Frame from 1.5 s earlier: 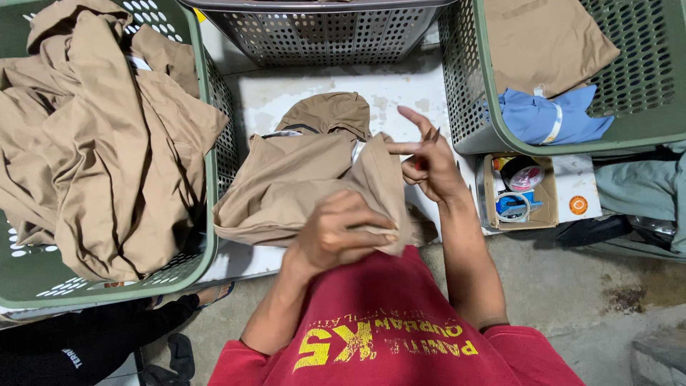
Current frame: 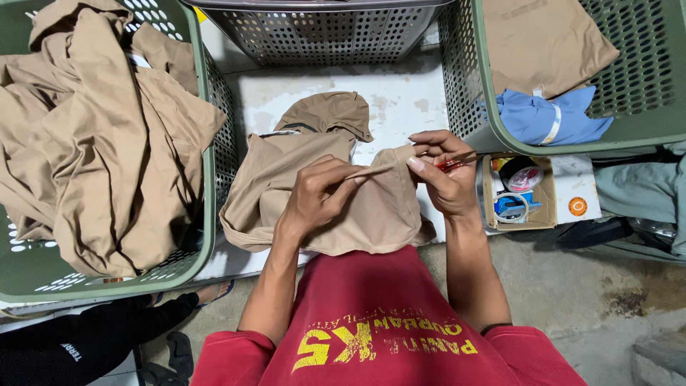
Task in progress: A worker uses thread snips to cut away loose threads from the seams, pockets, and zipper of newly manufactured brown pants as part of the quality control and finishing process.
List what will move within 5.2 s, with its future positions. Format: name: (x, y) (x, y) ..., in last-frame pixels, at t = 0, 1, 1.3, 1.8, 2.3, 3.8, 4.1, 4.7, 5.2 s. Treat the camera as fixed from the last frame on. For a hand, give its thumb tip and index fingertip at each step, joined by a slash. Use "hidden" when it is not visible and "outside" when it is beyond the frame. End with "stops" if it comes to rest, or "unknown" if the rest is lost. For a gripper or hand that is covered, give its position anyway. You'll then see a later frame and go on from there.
brown pants: (327, 188) (313, 187) (309, 184) (295, 191) (312, 172) (335, 173) stops
red thread snips: (454, 163) (390, 175) (378, 177) (363, 180) (456, 150) (477, 128) (477, 127) (452, 133) (430, 158)
left hand: (362, 178)/(369, 172) (308, 175)/(315, 183) (293, 159)/(299, 176) (200, 139)/(219, 145) (168, 127)/(184, 137) (251, 141)/(240, 145) (253, 156)/(247, 169) (245, 140)/(246, 152) (236, 138)/(235, 134)
right hand: (409, 163)/(414, 139) (350, 179)/(350, 151) (322, 216)/(309, 198) (344, 200)/(349, 193) (419, 141)/(432, 156) (439, 123)/(443, 140) (437, 123)/(440, 139) (422, 125)/(429, 140) (413, 173)/(418, 175)

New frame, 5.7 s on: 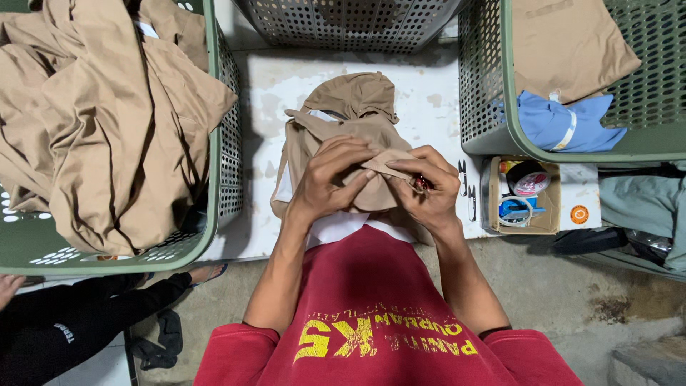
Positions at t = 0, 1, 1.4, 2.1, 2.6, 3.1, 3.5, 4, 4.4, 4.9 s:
brown pants: (348, 145) (350, 165) (328, 176) (328, 164) (343, 164) (337, 159) (313, 157) (318, 166) (331, 168) (339, 159)
red thread snips: (419, 184) hidden hidden (420, 159) (388, 152) (372, 153) (376, 153) (380, 153) (425, 147) (442, 150)
left hand: (376, 172)/(378, 153) (340, 163)/(333, 169) (278, 115)/(273, 125) (282, 126)/(273, 132) (343, 127)/(340, 137) (298, 86)/(292, 108) (188, 43)/(197, 84) (188, 67)/(173, 116) (221, 134)/(205, 126) (221, 121)/(216, 140)
right hand: (388, 171)/(389, 163) (362, 152)/(357, 154) (367, 158)/(373, 167) (386, 143)/(387, 160) (354, 140)/(355, 146) (352, 138)/(349, 131) (366, 142)/(364, 148) (356, 169)/(364, 158) (387, 144)/(394, 135) (408, 146)/(415, 136)

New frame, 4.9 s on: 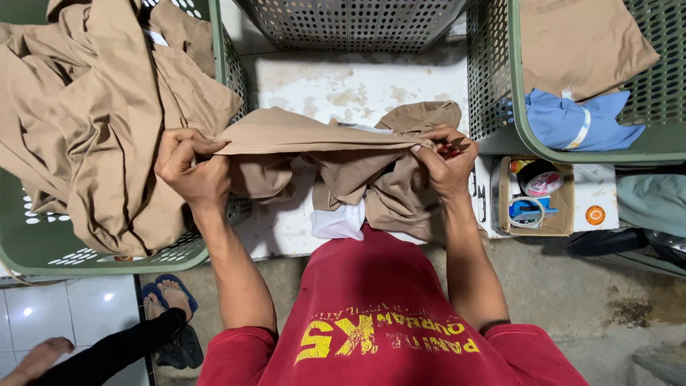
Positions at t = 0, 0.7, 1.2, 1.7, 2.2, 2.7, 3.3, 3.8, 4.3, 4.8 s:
brown pants: (343, 161) (360, 168) (361, 172) (363, 177) (362, 175) (361, 178) (360, 189) stops
red thread snips: (448, 150) (425, 167) (411, 177) (408, 177) (408, 203) (410, 191) (413, 177) (411, 186) (404, 195) (411, 189)
left hand: (227, 124)/(221, 143) (287, 147)/(280, 138) (358, 162)/(361, 161) (360, 167)/(364, 159) (354, 166)/(355, 167) (355, 171)/(361, 171) (358, 176)/(360, 178) (360, 173)/(360, 173) (359, 172)/(359, 174) (358, 185)/(356, 184)
right hand: (414, 147)/(420, 137) (392, 158)/(405, 141) (377, 174)/(392, 165) (372, 167)/(388, 162) (381, 171)/(376, 169) (376, 168)/(375, 170) (373, 181)/(371, 181) (369, 176)/(368, 163) (367, 171)/(363, 169) (414, 210)/(399, 156)

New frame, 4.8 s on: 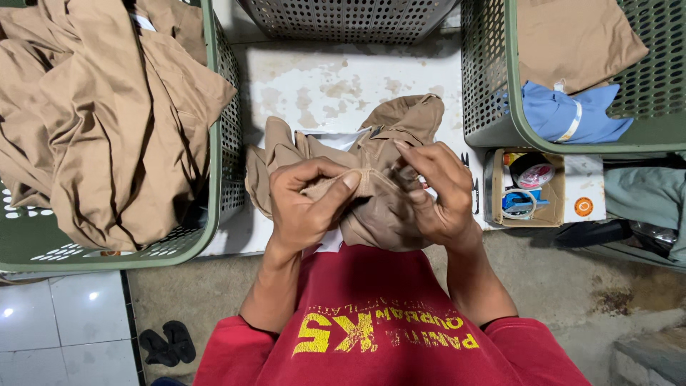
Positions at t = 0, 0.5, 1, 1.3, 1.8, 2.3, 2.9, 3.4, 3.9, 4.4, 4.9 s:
red thread snips: (413, 179) (399, 180) (395, 182) (395, 181) (395, 181) (415, 188) (419, 219) (413, 184) stops
left hand: (358, 175)/(355, 175) (367, 182)/(363, 187) (369, 184)/(365, 188) (369, 183)/(366, 188) (369, 182)/(367, 186) (367, 177)/(364, 180) (368, 188)/(368, 185) (366, 179)/(364, 181) (367, 177)/(367, 187) stops
right hand: (416, 200)/(400, 146) (392, 184)/(389, 162) (392, 185)/(386, 169) (393, 185)/(386, 168) (393, 184)/(386, 170) (382, 190)/(382, 165) (390, 185)/(388, 185) (387, 195)/(390, 156) (392, 190)/(389, 173) (391, 187)/(387, 174) (392, 184)/(388, 175)

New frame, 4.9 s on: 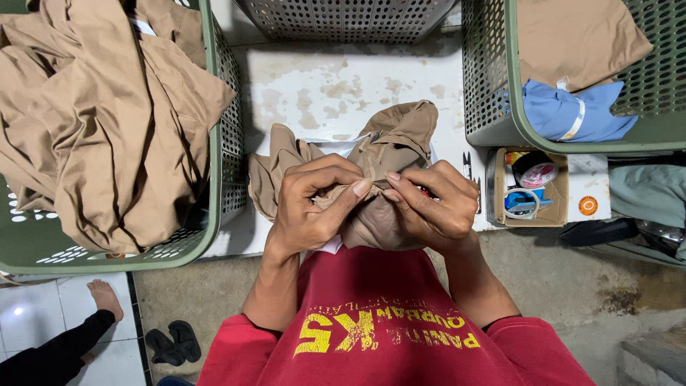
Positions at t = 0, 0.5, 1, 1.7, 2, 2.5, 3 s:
brown pants: (362, 177) (362, 175) (363, 176) (353, 170) (346, 154) (355, 150) (329, 165)
red thread snips: (413, 189) (412, 179) (413, 211) (392, 194) (426, 175) (410, 175) (407, 169)
left hand: (367, 183)/(367, 193) (365, 178)/(365, 185) (354, 177)/(351, 179) (320, 151)/(318, 169) (281, 117)/(278, 136) (328, 139)/(329, 132) (262, 128)/(266, 121)
right hand: (388, 186)/(385, 177) (399, 189)/(395, 157) (392, 176)/(390, 177) (371, 178)/(371, 176) (395, 156)/(396, 157) (381, 151)/(382, 148) (388, 159)/(384, 159)

